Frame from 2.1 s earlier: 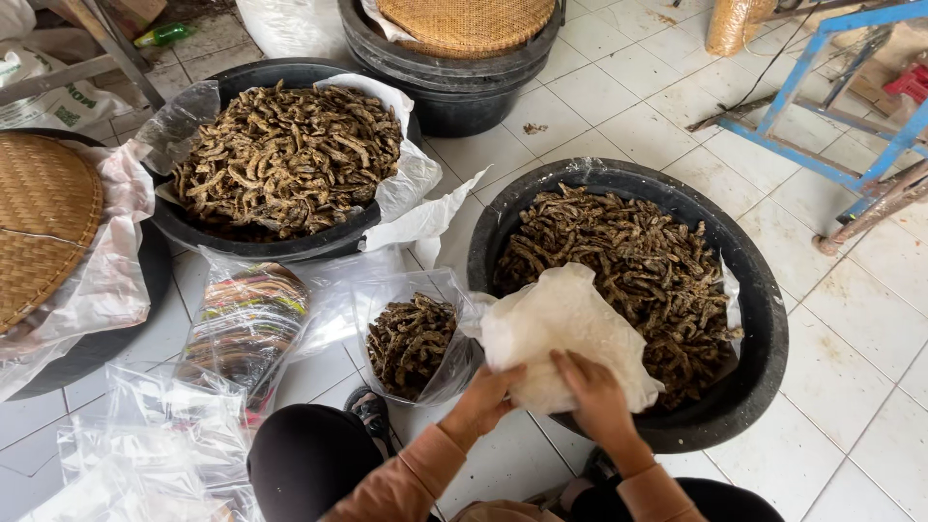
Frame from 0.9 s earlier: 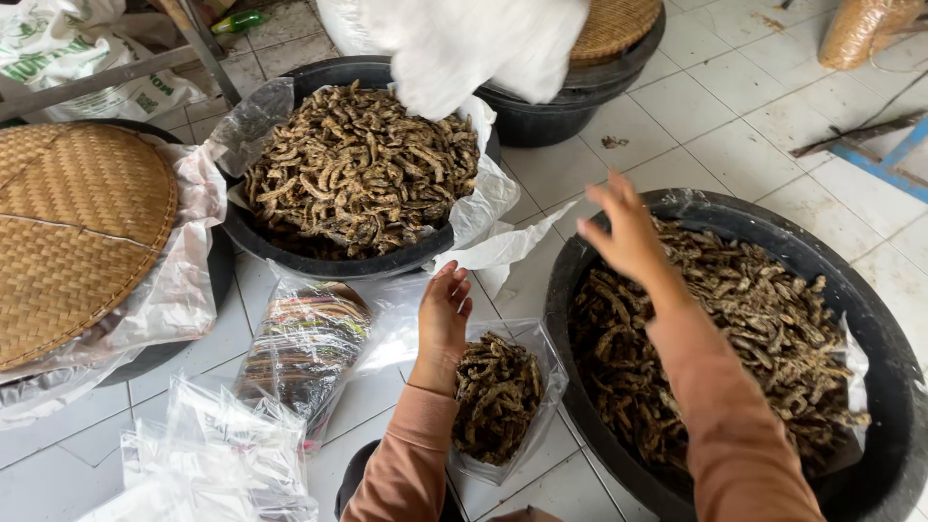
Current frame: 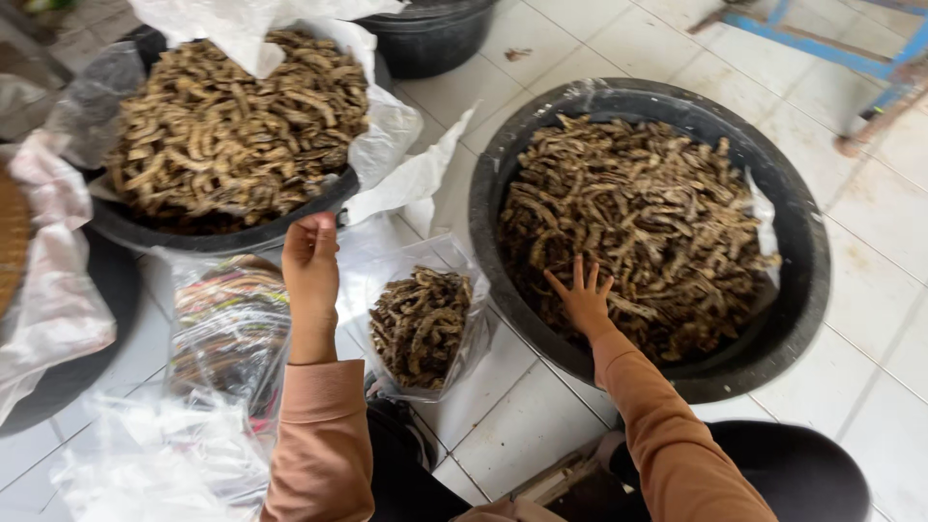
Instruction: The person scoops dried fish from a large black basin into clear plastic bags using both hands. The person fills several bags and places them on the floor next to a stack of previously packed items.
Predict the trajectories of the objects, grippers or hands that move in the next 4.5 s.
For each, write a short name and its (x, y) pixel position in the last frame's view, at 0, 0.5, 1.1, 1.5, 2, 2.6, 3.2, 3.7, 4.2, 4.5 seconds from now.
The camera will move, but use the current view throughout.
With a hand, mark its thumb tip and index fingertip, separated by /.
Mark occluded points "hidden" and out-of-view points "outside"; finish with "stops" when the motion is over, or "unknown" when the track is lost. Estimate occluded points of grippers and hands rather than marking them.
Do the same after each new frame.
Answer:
clear plastic bag of dried fish: (422, 325) (422, 325) (422, 325) (422, 325) (396, 322) (409, 312) (415, 326) stops
handful of dried fish: hidden hidden (576, 271) (619, 232) (413, 272) hidden hidden hidden hidden hidden
handful of dried fish: hidden hidden hidden hidden hidden hidden hidden hidden (647, 170) (668, 157)
left hand: (332, 222)/(331, 221) (365, 302)/(328, 291) (320, 255)/(305, 249) (315, 266)/(295, 247) (351, 306)/(339, 270) (361, 306)/(328, 307) (333, 301)/(303, 297) (294, 312)/(266, 311) (303, 292)/(276, 291) (313, 296)/(284, 285)
right hand: (573, 313)/(554, 270) (565, 290)/(549, 270) (571, 308)/(553, 281) (606, 252)/(626, 215) (392, 273)/(393, 248) (501, 231)/(524, 213) (620, 225)/(652, 165) (624, 205)/(626, 153) (631, 201)/(640, 172) (642, 173)/(689, 148)

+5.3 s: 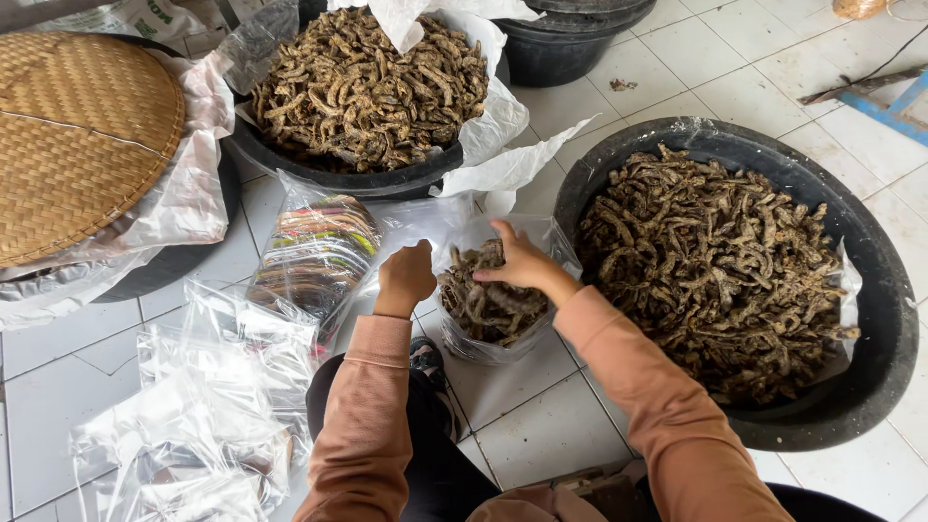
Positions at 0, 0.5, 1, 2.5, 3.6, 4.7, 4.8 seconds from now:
clear plastic bag of dried fish: (496, 293) (491, 293) (508, 297) (506, 296) (494, 316) stops
left hand: (419, 271)/(421, 258) (426, 268)/(426, 259) (482, 292)/(469, 304) (457, 279)/(447, 289) (454, 260)/(434, 235) (440, 268)/(420, 245) (442, 271)/(420, 248)
right hand: (469, 280)/(483, 226) (491, 342)/(479, 315) (556, 269)/(571, 301) (568, 279)/(580, 310) (661, 322)/(717, 318) (649, 335)/(715, 319) (656, 334)/(716, 318)

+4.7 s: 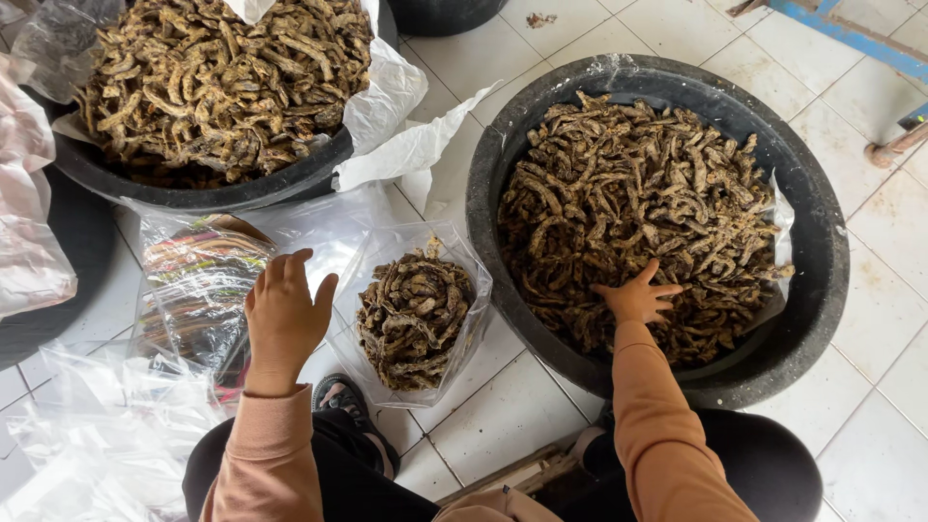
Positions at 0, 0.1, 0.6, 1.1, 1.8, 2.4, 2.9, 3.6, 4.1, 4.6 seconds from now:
clear plastic bag of dried fish: (415, 316) (415, 316) (415, 316) (415, 316) (415, 316) (410, 310) (397, 305) (397, 317) stops
handful of dried fish: hidden hidden (645, 283) (713, 263) (461, 279) (436, 308) hidden hidden hidden hidden
left hand: (333, 279)/(304, 256) (337, 282)/(306, 259) (347, 280)/(327, 253) (366, 285)/(366, 266) (349, 279)/(319, 244) (333, 291)/(332, 281) (340, 327)/(322, 276) (336, 309)/(295, 262) (351, 297)/(304, 256) (352, 291)/(316, 255)
right hand: (596, 288)/(660, 260) (603, 286)/(661, 259) (615, 293)/(663, 266) (677, 264)/(709, 255) (467, 261)/(426, 253) (468, 323)/(462, 293) (389, 339)/(393, 329) (614, 294)/(662, 286) (572, 304)/(637, 305) (587, 319)/(639, 309)

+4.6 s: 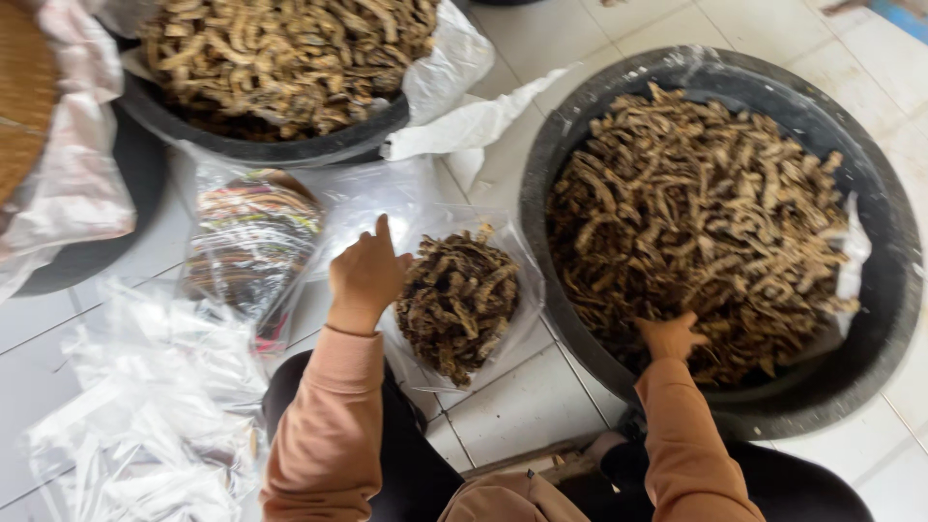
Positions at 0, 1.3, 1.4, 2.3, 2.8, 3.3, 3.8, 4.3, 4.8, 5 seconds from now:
handful of dried fish: (667, 313) (753, 264) (772, 240) (457, 270) hidden hidden hidden hidden hidden hidden
handful of dried fish: hidden hidden hidden hidden hidden hidden (663, 246) (769, 248) (454, 266) hidden
left hand: (410, 257)/(378, 215) (411, 213)/(393, 212) (416, 223)/(390, 214) (416, 221)/(414, 210) (403, 228)/(398, 204) (401, 230)/(398, 208) (402, 229)/(397, 202) (400, 239)/(423, 225) (390, 223)/(417, 204) (409, 233)/(396, 207)
right hand: (633, 317)/(690, 316) (759, 269)/(787, 243) (773, 250)/(794, 212) (480, 258)/(479, 226) (577, 212)/(598, 188) (614, 264)/(646, 220) (629, 267)/(648, 234) (739, 247)/(775, 219) (467, 299)/(458, 234) (429, 310)/(423, 238)

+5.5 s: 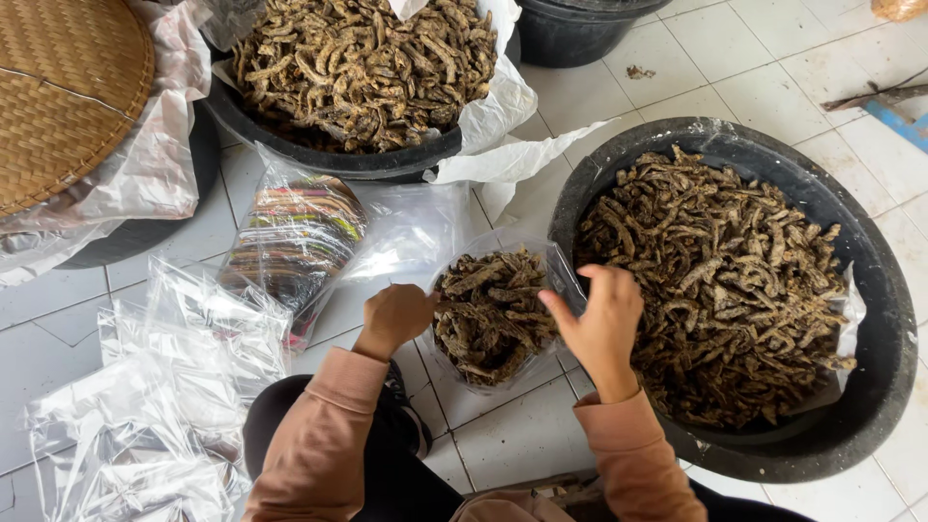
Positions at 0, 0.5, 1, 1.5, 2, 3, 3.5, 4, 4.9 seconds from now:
clear plastic bag of dried fish: (493, 310) (512, 280) (497, 277) (434, 231) (70, 516) outside outside outside hidden
clear plastic bag with printed card base: hidden hidden hidden hidden hidden hidden hidden (214, 405) (451, 190)
left hand: (441, 295)/(418, 314) (439, 243)/(430, 271) (447, 256)/(443, 280) (275, 229)/(298, 255) outside outside outside (261, 413)/(250, 402) (351, 115)/(338, 86)
right hand: (541, 302)/(572, 282) (602, 272)/(603, 302) (570, 268)/(573, 297) (556, 178)/(567, 229) (215, 319)/(248, 351) (501, 156)/(491, 181) (563, 192)/(552, 200) (661, 254)/(640, 264) (632, 262)/(641, 242)

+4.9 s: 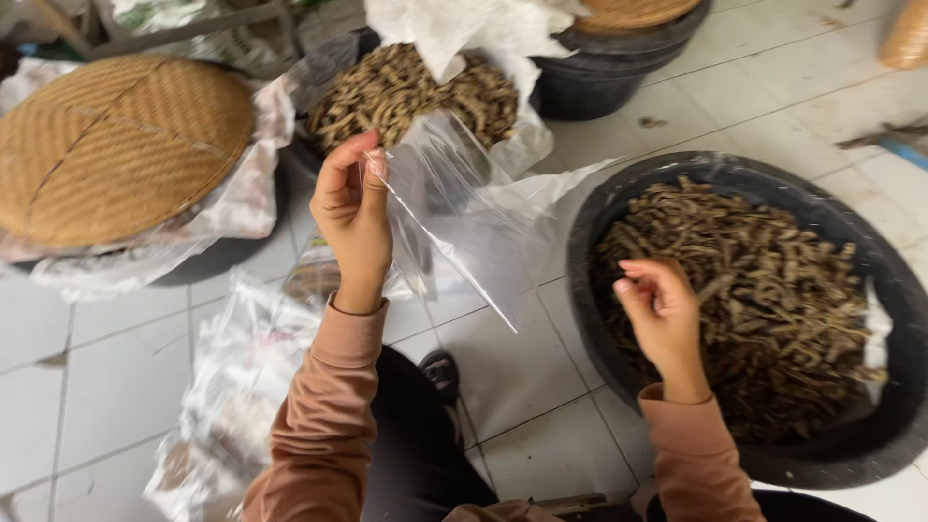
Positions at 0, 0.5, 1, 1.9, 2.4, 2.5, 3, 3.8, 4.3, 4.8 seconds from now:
clear plastic bag with printed card base: (457, 218) (512, 294) (546, 371) (543, 334) (519, 320) (521, 318) (563, 325) (558, 323) (552, 319) (530, 307)
handful of dried fish: hidden hidden hidden hidden hidden hidden hidden (730, 394) (792, 333) (525, 315)
left hand: (381, 160)/(372, 140) (439, 222)/(444, 182) (501, 342)/(513, 303) (483, 271)/(487, 253) (460, 284)/(468, 250) (463, 285)/(462, 250) (510, 313)/(514, 274) (510, 304)/(519, 268) (517, 300)/(522, 258) (490, 287)/(504, 247)
right hand: (619, 283)/(625, 265) (602, 284)/(605, 280) (525, 352)/(518, 350) (596, 423)/(599, 439) (712, 360)/(758, 372) (697, 373)/(744, 389) (647, 376)/(719, 379) (717, 397)/(746, 400) (765, 329)/(790, 301) (519, 318)/(533, 272)

